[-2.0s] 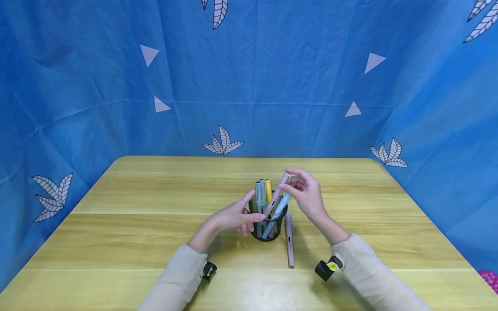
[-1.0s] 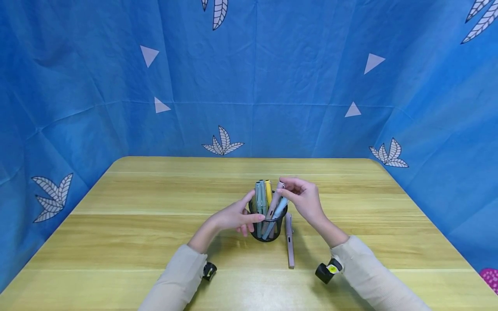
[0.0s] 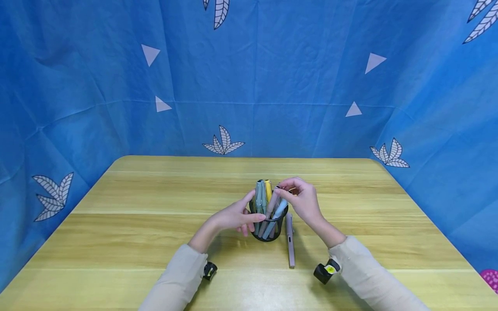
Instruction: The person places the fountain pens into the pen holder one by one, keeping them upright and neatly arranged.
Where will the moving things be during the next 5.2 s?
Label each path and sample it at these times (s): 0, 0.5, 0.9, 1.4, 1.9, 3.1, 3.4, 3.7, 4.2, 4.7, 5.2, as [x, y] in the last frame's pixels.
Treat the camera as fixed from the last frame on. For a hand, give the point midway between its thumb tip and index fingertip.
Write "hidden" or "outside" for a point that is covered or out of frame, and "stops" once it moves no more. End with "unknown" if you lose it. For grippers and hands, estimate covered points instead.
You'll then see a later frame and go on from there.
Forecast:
right hand: [279, 188] [285, 184] [290, 181] [294, 184] [295, 189] [293, 205] [293, 210] [293, 216] [291, 221] [288, 221] [287, 220]

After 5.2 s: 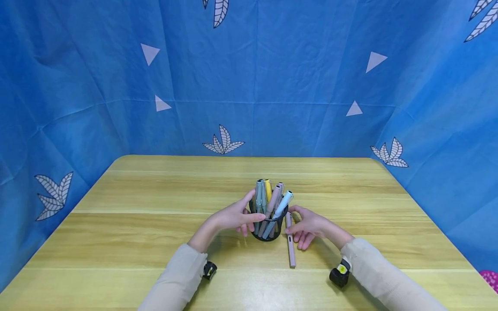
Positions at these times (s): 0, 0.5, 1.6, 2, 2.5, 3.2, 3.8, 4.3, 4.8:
light purple fountain pen: [290, 240] [290, 240] [295, 233] [297, 231] [298, 227] [300, 223] [304, 213] [304, 205] [304, 201]
right hand: [287, 220] [287, 221] [293, 215] [294, 212] [296, 207] [298, 201] [305, 191] [308, 183] [310, 179]

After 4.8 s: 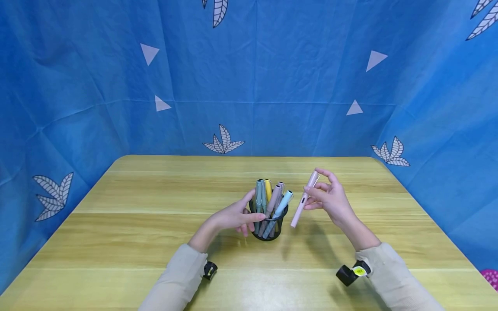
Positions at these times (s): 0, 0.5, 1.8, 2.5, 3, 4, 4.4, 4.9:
light purple fountain pen: [304, 200] [302, 195] [293, 192] [286, 193] [281, 198] [274, 208] stops
right hand: [310, 178] [311, 174] [306, 170] [298, 173] [293, 176] [286, 185] stops

